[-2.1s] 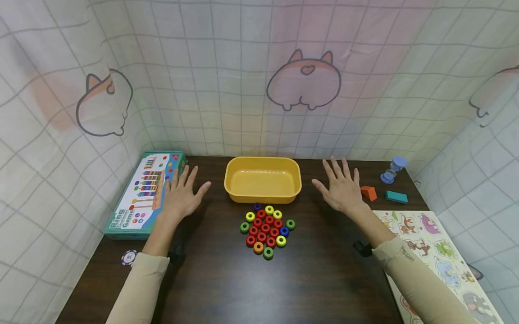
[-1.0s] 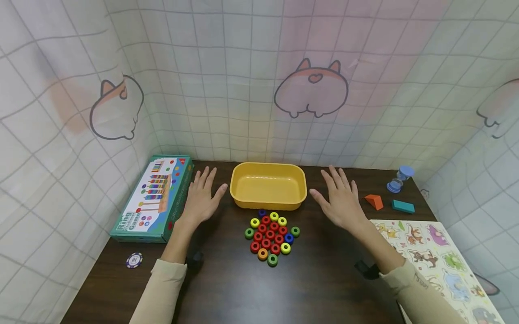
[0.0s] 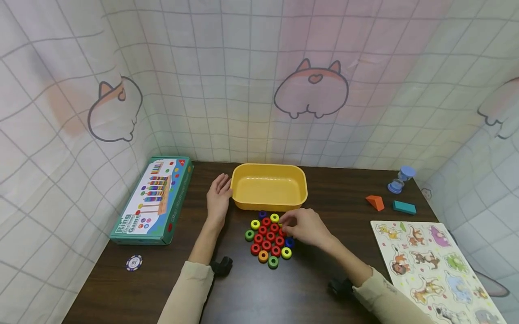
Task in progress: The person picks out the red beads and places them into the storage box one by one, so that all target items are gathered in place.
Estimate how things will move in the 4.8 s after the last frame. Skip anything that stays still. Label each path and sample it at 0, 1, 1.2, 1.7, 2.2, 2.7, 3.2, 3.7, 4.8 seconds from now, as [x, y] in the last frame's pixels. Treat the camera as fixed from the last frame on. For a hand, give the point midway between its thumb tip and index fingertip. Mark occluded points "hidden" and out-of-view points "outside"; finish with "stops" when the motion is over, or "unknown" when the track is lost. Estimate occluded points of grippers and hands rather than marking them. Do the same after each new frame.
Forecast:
red ring bead: [282, 231] [281, 230] [279, 216] [257, 182] [247, 181] stops
red ring bead: [274, 228] [274, 228] [274, 228] [274, 228] [274, 228] [274, 228] [274, 228] [273, 229] [260, 183]
right hand: [280, 224] [280, 220] [276, 208] [257, 177] [248, 177] [250, 176] [261, 204] [271, 224] [258, 179]

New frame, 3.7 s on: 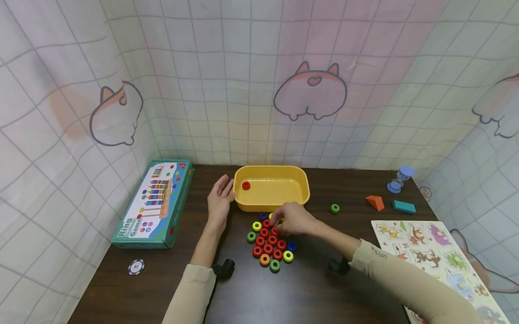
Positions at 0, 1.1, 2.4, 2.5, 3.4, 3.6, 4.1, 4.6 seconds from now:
red ring bead: [275, 230] [260, 185] [253, 184] stops
red ring bead: [267, 224] [267, 224] [267, 224] [267, 224] [270, 228] [268, 225] [264, 183] [262, 184]
right hand: [272, 226] [259, 181] [260, 208] [261, 213] [266, 223] [264, 219] [262, 180] [261, 179]

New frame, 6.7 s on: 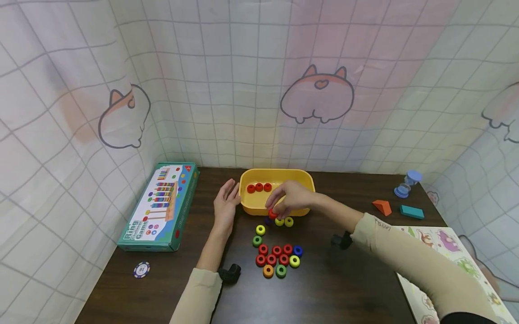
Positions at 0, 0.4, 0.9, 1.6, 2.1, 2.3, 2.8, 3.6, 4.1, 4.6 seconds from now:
red ring bead: [272, 214] [278, 183] [275, 187] stops
red ring bead: [277, 250] [277, 250] [277, 250] [277, 250] [276, 250] [277, 250] [277, 196] [282, 186] stops
right hand: [270, 207] [275, 180] [275, 182] [271, 231] [273, 244] [272, 242] [275, 192] [282, 182] [280, 217] [286, 246]

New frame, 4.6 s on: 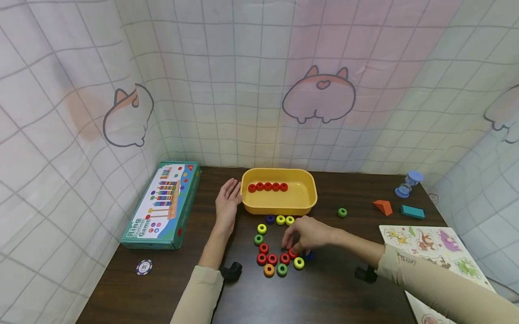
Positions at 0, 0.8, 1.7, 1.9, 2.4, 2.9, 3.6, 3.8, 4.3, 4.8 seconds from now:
red ring bead: [293, 253] [274, 202] [251, 197] stops
red ring bead: [264, 248] [264, 248] [264, 248] [264, 248] [266, 250] [267, 244] [258, 195] stops
right hand: [287, 245] [272, 198] [254, 191] [257, 195] [261, 244] [263, 235] [256, 190] [258, 190] [258, 201] [269, 251]

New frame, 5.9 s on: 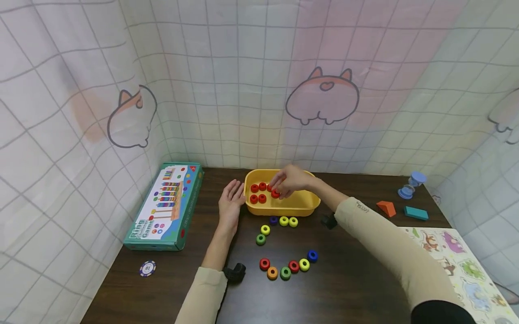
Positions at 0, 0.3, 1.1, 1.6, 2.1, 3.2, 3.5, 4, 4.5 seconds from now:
red ring bead: [294, 265] [294, 265] [294, 265] [295, 267] [289, 240] [279, 197] stops
red ring bead: [264, 264] [264, 264] [264, 264] [264, 264] [264, 264] [264, 264] [264, 264] [263, 270] [269, 240]
right hand: [272, 188] [270, 191] [281, 236] [288, 259] [283, 233] [274, 192] [263, 229] [257, 264] [264, 234]

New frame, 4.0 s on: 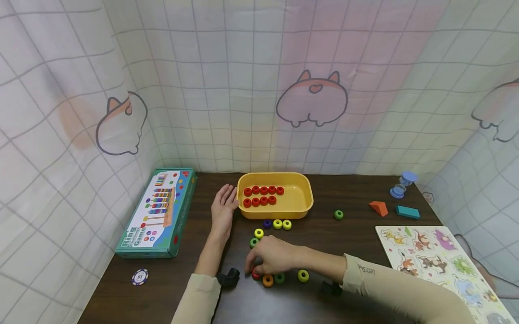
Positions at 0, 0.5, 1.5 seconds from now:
red ring bead: [257, 274] [262, 243] [281, 199]
right hand: [251, 268] [257, 237] [279, 194]

